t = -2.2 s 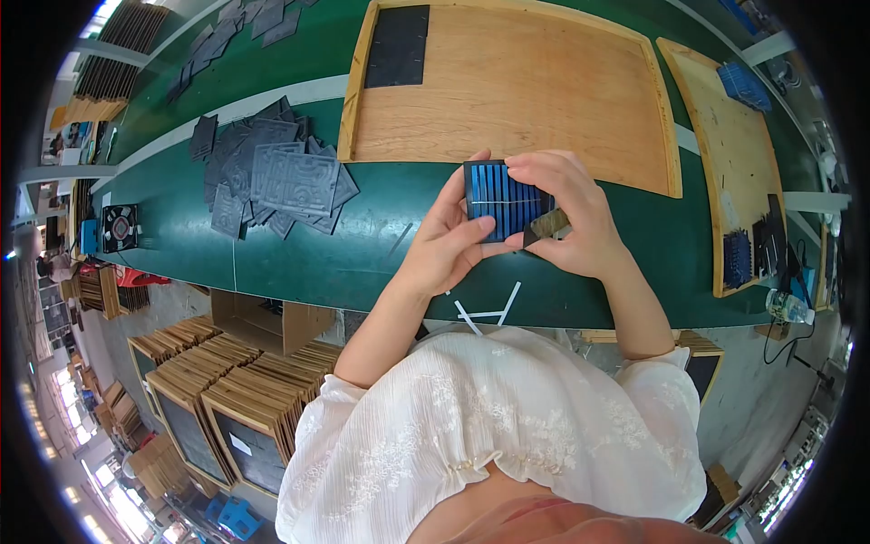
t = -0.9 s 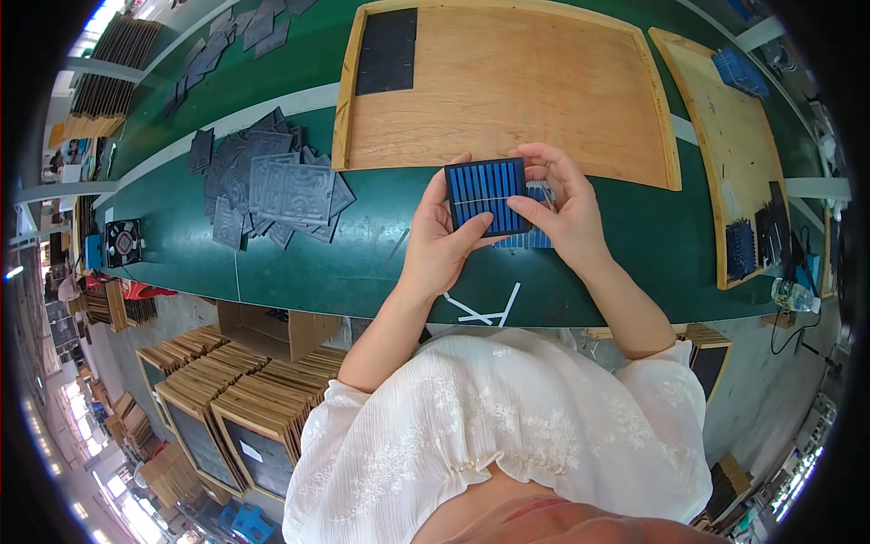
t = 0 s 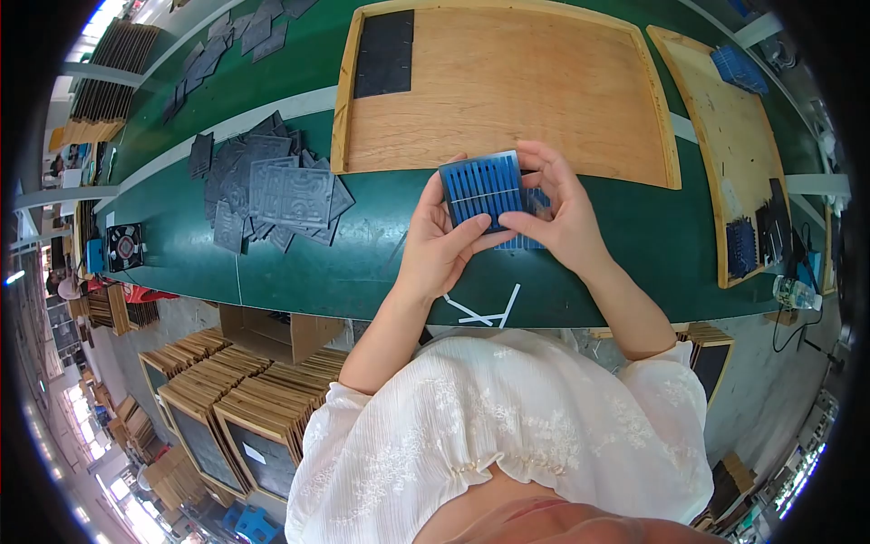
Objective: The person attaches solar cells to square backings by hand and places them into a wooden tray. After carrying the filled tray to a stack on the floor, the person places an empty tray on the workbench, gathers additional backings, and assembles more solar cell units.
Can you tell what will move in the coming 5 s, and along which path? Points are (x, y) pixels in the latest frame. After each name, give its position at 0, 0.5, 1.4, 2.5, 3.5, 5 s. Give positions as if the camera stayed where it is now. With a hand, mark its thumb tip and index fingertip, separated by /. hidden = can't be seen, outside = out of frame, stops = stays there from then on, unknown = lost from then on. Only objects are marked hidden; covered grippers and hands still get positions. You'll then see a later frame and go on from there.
blue solar cell on black square backing: (483, 193) (484, 197) (485, 198) (508, 190) (376, 100) (378, 102)
small blade with tape-wrapped handle: (541, 200) (535, 214) (537, 219) (586, 185) (400, 104) (508, 250)
left hand: (488, 220)/(467, 157) (488, 227)/(467, 158) (491, 233)/(467, 158) (461, 204)/(457, 177) (444, 214)/(422, 175) (322, 223)/(296, 210)
right hand: (503, 220)/(520, 147) (500, 227)/(515, 147) (502, 228)/(512, 147) (542, 191)/(546, 152) (386, 125)/(375, 66) (470, 257)/(464, 212)

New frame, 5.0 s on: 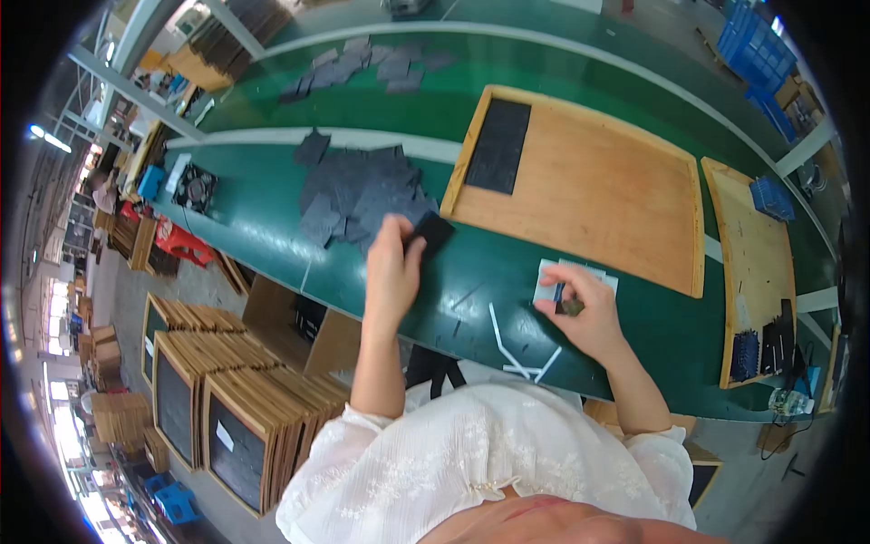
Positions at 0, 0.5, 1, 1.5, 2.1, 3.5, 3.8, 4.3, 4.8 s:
black square backing: (430, 234) (537, 289) (551, 304) (534, 267) (530, 251) (562, 272) stops
blue striped solar cell: (579, 290) (579, 290) (579, 290) (579, 290) (578, 293) (569, 272) stops
small blade with tape-wrapped handle: (570, 307) (546, 331) (541, 355) (536, 377) (590, 313) (587, 296) stops
white adhesive liner strip: hidden (538, 267) (553, 281) (515, 374) (528, 361) stops
white adhesive liner strip: hidden (538, 314) (539, 326) (516, 365) (527, 364) stops
left hand: (423, 247)/(408, 227) (522, 261)/(550, 255) (535, 262)/(579, 291) (505, 228)/(550, 232) (531, 296)/(527, 212) (558, 307)/(554, 231) (560, 309)/(557, 234) stops
right hand: (538, 308)/(547, 270) (542, 322)/(551, 307) (564, 289)/(584, 277) (522, 374)/(526, 361) (575, 322)/(584, 275) (573, 305)/(577, 251) stops

